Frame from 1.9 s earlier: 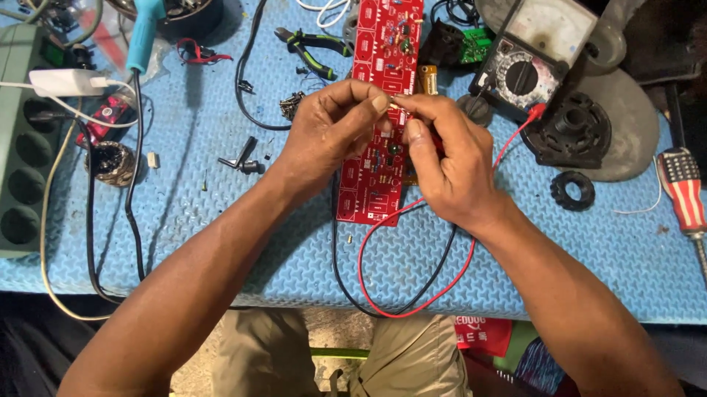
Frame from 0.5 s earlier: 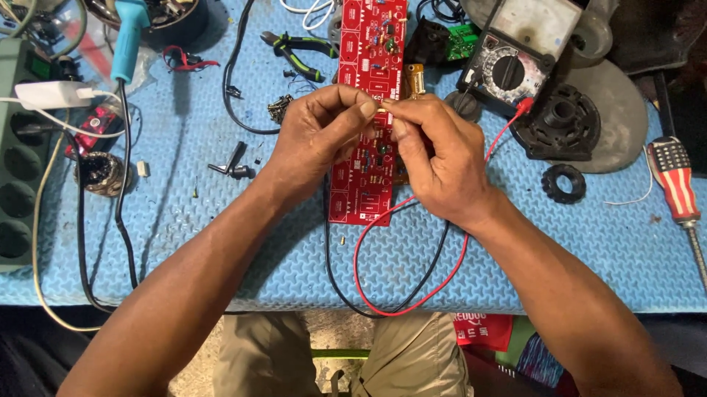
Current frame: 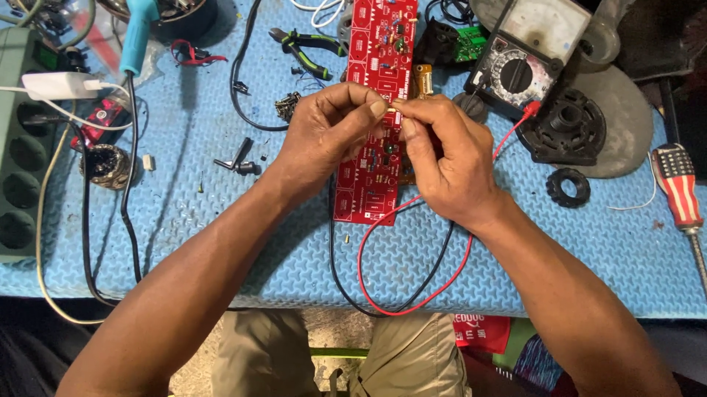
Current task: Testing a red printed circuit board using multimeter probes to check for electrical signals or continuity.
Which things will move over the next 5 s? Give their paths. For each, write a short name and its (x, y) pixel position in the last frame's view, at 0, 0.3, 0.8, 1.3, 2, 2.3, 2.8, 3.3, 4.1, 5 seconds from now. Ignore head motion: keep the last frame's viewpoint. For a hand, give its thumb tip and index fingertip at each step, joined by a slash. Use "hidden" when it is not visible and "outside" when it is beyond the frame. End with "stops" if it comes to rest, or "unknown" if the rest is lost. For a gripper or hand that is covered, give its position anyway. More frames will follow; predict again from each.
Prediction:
small beige resistor: (391, 109) (391, 109) (393, 113) (394, 114) (394, 116) (395, 116) (394, 117) (394, 116) (396, 125) (395, 111)
red multimeter probe: (435, 141) (434, 133) (424, 131) (426, 129) (425, 130) (427, 130) (425, 130) (426, 130) (435, 141) (442, 134)
left hand: (380, 107)/(384, 110) (379, 105)/(383, 109) (381, 109)/(385, 112) (383, 113)/(387, 115) (384, 113)/(388, 116) (384, 112)/(388, 115) (383, 113)/(387, 116) (384, 112)/(388, 116) (387, 119)/(389, 125) (377, 106)/(389, 106)
right hand: (412, 118)/(393, 106) (411, 116)/(399, 98) (402, 112)/(399, 105) (400, 114)/(399, 112) (401, 117)/(399, 119) (403, 117)/(399, 118) (402, 119)/(398, 120) (402, 117)/(398, 117) (396, 125)/(399, 119) (401, 116)/(403, 116)

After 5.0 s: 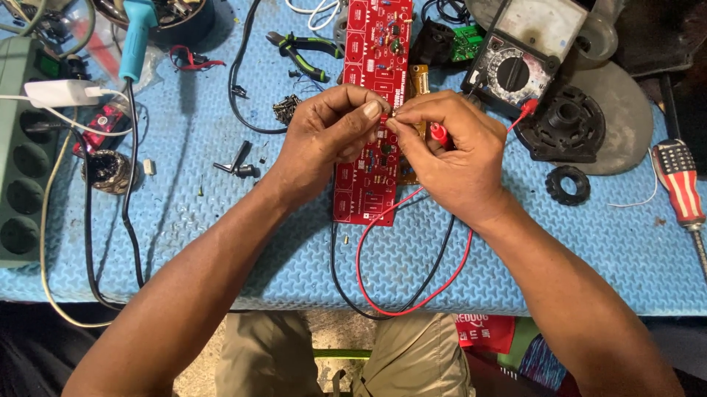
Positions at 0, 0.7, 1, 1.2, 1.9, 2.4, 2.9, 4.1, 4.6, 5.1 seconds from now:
left hand: (372, 107)/(384, 106) (380, 112)/(387, 107) (386, 116)/(388, 109) (385, 114)/(387, 110) (374, 107)/(379, 108) stops
right hand: (396, 117)/(398, 116) (395, 118)/(395, 113) (397, 119)/(399, 108) (397, 120)/(401, 105) (430, 115)/(396, 84) (405, 126)/(395, 103) (409, 121)/(401, 108) (412, 120)/(396, 118) stops

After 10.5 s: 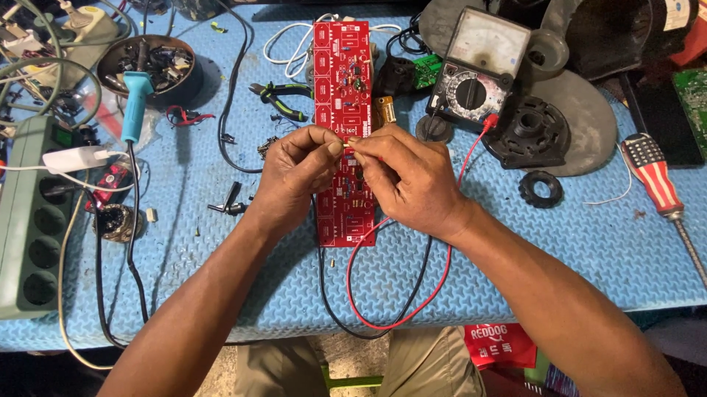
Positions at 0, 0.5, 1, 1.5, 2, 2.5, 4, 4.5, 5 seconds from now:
small beige resistor: (347, 144) (346, 145) (347, 146) (347, 147) (339, 143) (313, 126) (316, 128) (317, 131) (338, 139)
left hand: (338, 146)/(340, 147) (338, 149)/(341, 149) (338, 148)/(341, 150) (338, 148)/(342, 150) (329, 140)/(332, 148) (304, 125)/(304, 141) (306, 129)/(308, 140) (309, 131)/(309, 143) (329, 139)/(332, 145)
right hand: (363, 151)/(352, 153) (361, 150)/(350, 151) (363, 152)/(351, 153) (360, 153)/(350, 154) (358, 151)/(351, 143) (363, 147)/(355, 142) (366, 146)/(359, 143) (366, 145)/(361, 142) (355, 154)/(346, 137)

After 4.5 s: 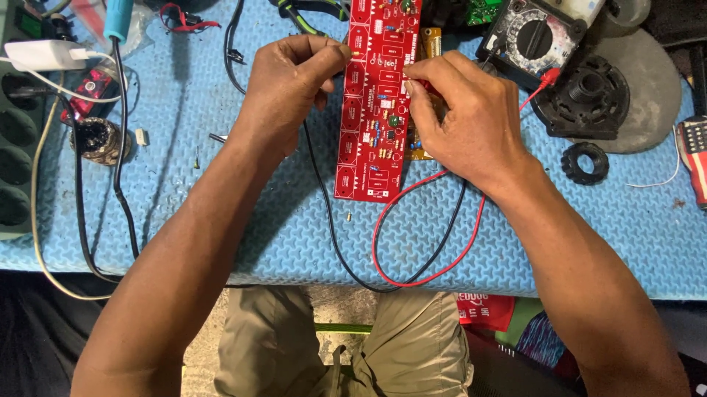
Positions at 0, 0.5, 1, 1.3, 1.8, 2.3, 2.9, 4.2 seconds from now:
small beige resistor: (356, 54) (383, 67) (390, 73) (391, 73) (399, 69) (385, 51) (391, 62) hidden
red multimeter probe: hidden (439, 118) (442, 117) (443, 116) (418, 117) (396, 118) (393, 125) (465, 69)
black multimeter probe: hidden hidden hidden hidden hidden (352, 128) (358, 138) (441, 77)
left hand: (347, 52)/(344, 69) (371, 66)/(373, 75) (379, 69)/(380, 80) (381, 71)/(381, 82) (386, 72)/(385, 77) (371, 64)/(379, 57) (375, 73)/(385, 63) outside
right hand: (414, 81)/(408, 75) (402, 89)/(394, 64) (404, 88)/(398, 73) (404, 86)/(399, 73) (406, 83)/(406, 66) (357, 135)/(372, 110) (362, 141)/(368, 134) (425, 81)/(424, 71)

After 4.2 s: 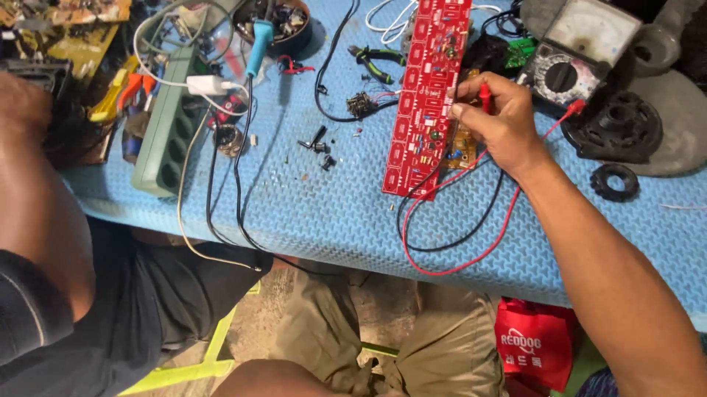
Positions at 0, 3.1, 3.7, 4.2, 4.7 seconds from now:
black multimeter probe: (466, 101) hidden (481, 113) stops
left hand: (111, 168)/(107, 168) (392, 214)/(389, 213) (385, 215)/(384, 211) (377, 208)/(379, 205) (340, 160)/(345, 158)

